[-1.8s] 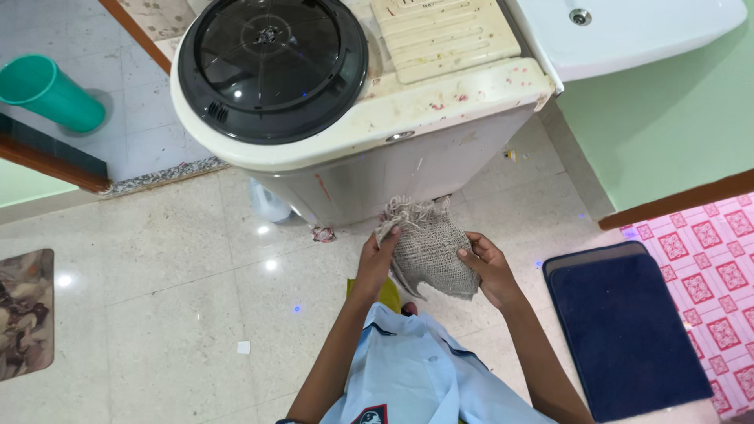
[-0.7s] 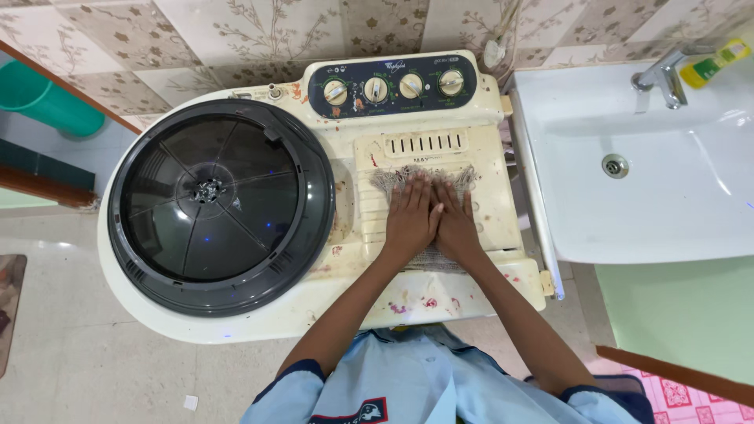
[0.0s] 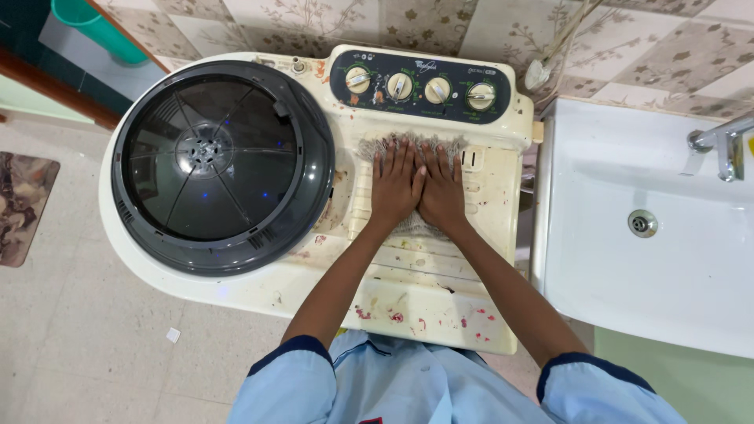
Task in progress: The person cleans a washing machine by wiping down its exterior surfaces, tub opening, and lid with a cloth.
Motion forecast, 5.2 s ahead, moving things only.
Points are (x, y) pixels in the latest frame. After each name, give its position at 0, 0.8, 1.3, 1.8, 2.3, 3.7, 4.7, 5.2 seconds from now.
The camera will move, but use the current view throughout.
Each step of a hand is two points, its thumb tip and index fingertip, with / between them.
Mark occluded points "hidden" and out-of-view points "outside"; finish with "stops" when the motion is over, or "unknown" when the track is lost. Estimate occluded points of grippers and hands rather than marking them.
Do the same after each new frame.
grey frayed cleaning cloth: (415, 184) (404, 207) (402, 158) (392, 252) (410, 151) (424, 153) (485, 157) (475, 194)
left hand: (420, 169)/(408, 143) (411, 197)/(399, 171) (408, 143)/(398, 118) (396, 259)/(385, 229) (416, 143)/(408, 116) (427, 149)/(418, 123) (490, 157)/(488, 128) (479, 197)/(474, 169)
right hand: (417, 183)/(418, 151) (404, 209)/(407, 176) (404, 152)/(410, 124) (393, 257)/(401, 223) (414, 144)/(419, 114) (426, 150)/(429, 121) (489, 160)/(499, 128) (479, 197)/(491, 165)

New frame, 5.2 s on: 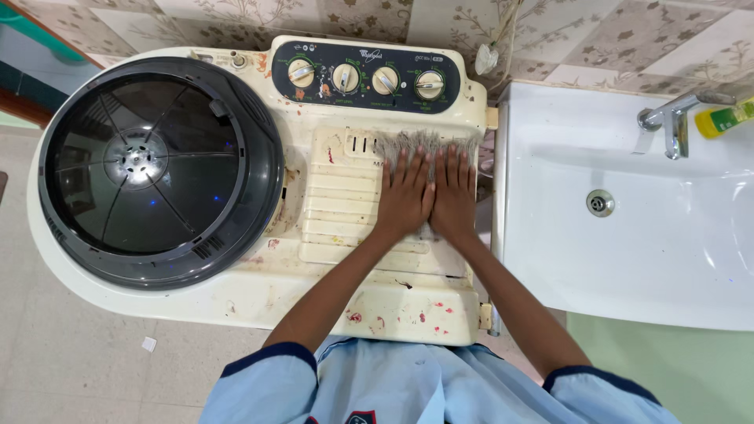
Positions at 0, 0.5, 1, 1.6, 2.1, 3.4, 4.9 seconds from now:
grey frayed cleaning cloth: (428, 183) (419, 264) (447, 142) (448, 175) (429, 237) (353, 281) (279, 291)
left hand: (430, 186)/(425, 157) (426, 274)/(415, 242) (460, 145)/(459, 114) (465, 187)/(462, 156) (438, 243)/(430, 211) (358, 299)/(356, 270) (281, 296)/(264, 263)
right hand: (431, 186)/(442, 152) (425, 274)/(430, 235) (454, 146)/(466, 109) (455, 182)/(471, 149) (435, 239)/(441, 202) (361, 294)/(369, 256) (278, 294)/(278, 258)

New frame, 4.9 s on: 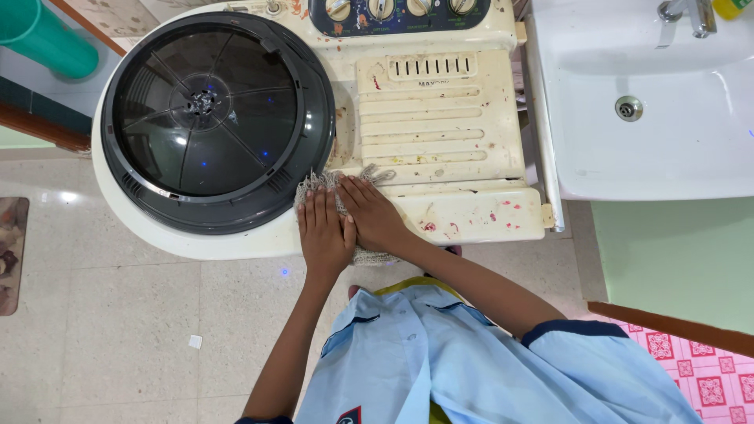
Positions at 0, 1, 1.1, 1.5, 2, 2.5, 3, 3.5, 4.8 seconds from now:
grey frayed cleaning cloth: (345, 214) (454, 210) (409, 208) (286, 235) (450, 210) (477, 109) (475, 68) (466, 172) (394, 136)
left hand: (348, 217)/(329, 190) (463, 229)/(456, 196) (415, 218)/(403, 187) (302, 246)/(281, 221) (460, 223)/(449, 190) (485, 100)/(476, 77) (483, 62)/(476, 38) (470, 177)/(455, 152) (395, 134)/(376, 111)
right hand: (344, 217)/(341, 185) (455, 218)/(467, 185) (409, 214)/(414, 180) (294, 243)/(287, 211) (450, 219)/(464, 187) (481, 104)/(493, 71) (481, 61)/(497, 27) (466, 176)/(466, 142) (396, 135)/(386, 105)

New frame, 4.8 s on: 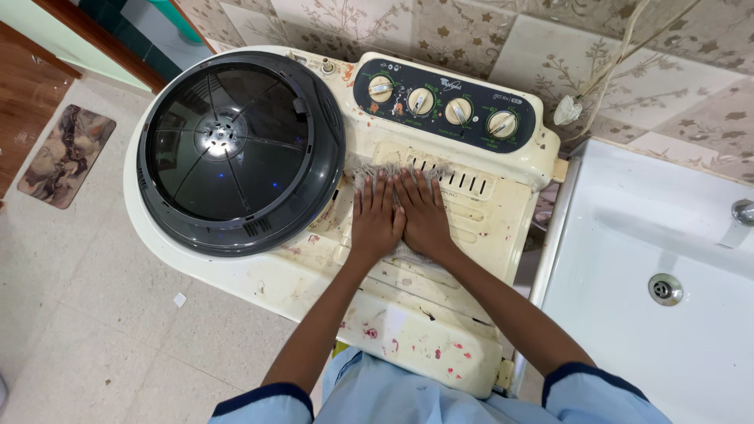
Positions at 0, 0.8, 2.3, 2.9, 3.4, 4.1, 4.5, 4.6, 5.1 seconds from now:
grey frayed cleaning cloth: (397, 210) (388, 247) (376, 283) (254, 265) (465, 310) (266, 255) (276, 261) (328, 268) (467, 333)
left hand: (398, 209)/(388, 179) (391, 253)/(374, 224) (373, 317)/(369, 280) (258, 285)/(247, 252) (459, 340)/(469, 304) (259, 266)/(253, 237) (281, 275)/(270, 243) (329, 285)/(323, 249) (462, 367)/(475, 326)
right hand: (399, 209)/(398, 178) (392, 251)/(387, 217) (374, 305)/(383, 272) (258, 280)/(259, 249) (457, 323)/(482, 306) (263, 262)/(268, 229) (278, 274)/(275, 243) (324, 281)/(330, 250) (460, 349)/(490, 334)

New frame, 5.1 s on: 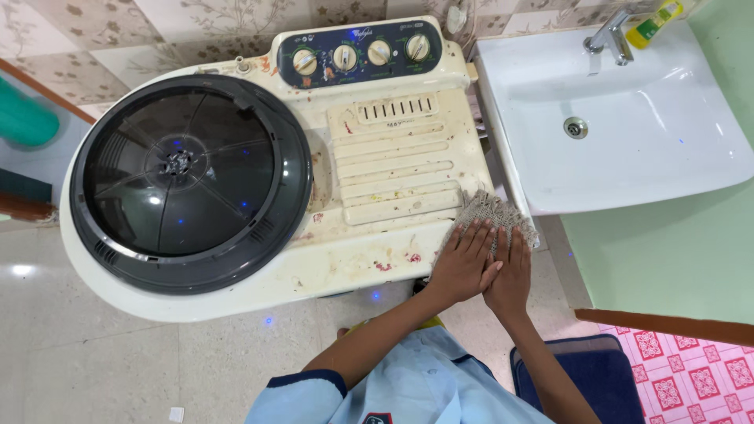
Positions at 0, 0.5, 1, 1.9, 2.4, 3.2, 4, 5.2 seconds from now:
grey frayed cleaning cloth: (488, 238) (456, 172) (432, 112) (348, 136) (427, 173) (360, 123) (463, 75) (398, 63)
left hand: (499, 264)/(490, 229) (455, 177)/(438, 155) (429, 114)/(414, 93) (344, 137)/(325, 120) (424, 182)/(418, 155) (370, 126)/(350, 107) (482, 76)/(472, 50) (394, 74)/(373, 59)
right hand: (488, 255)/(504, 227) (452, 178)/(458, 144) (428, 111)/(440, 81) (342, 140)/(329, 113) (424, 186)/(430, 155) (367, 130)/(354, 102) (467, 83)/(467, 57) (387, 73)/(376, 45)

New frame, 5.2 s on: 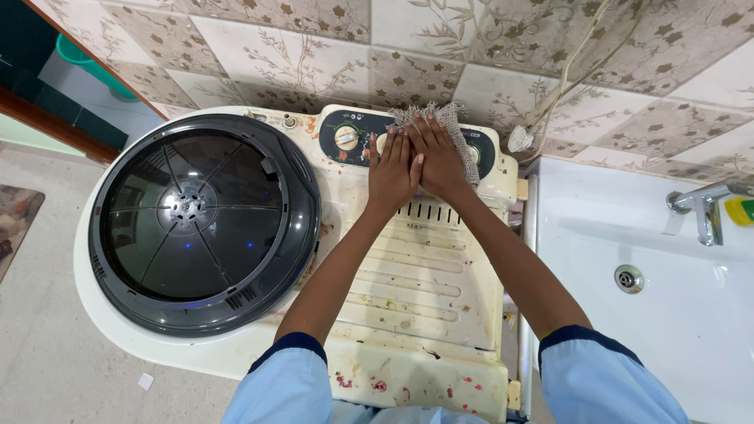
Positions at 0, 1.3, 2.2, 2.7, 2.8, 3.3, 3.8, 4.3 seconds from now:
grey frayed cleaning cloth: (429, 146) (394, 146) (347, 149) (374, 244) (378, 261) (373, 271) (375, 282) (371, 234)
left hand: (419, 157)/(405, 134) (398, 155)/(400, 128) (349, 165)/(345, 143) (358, 252)/(355, 214) (349, 252)/(355, 221) (353, 299)/(358, 255) (357, 299)/(364, 248) (353, 271)/(356, 239)
right hand: (414, 152)/(411, 122) (390, 169)/(400, 140) (350, 164)/(351, 138) (375, 250)/(381, 216) (382, 256)/(385, 224) (370, 289)/(376, 255) (388, 291)/(402, 257) (390, 280)/(397, 257)

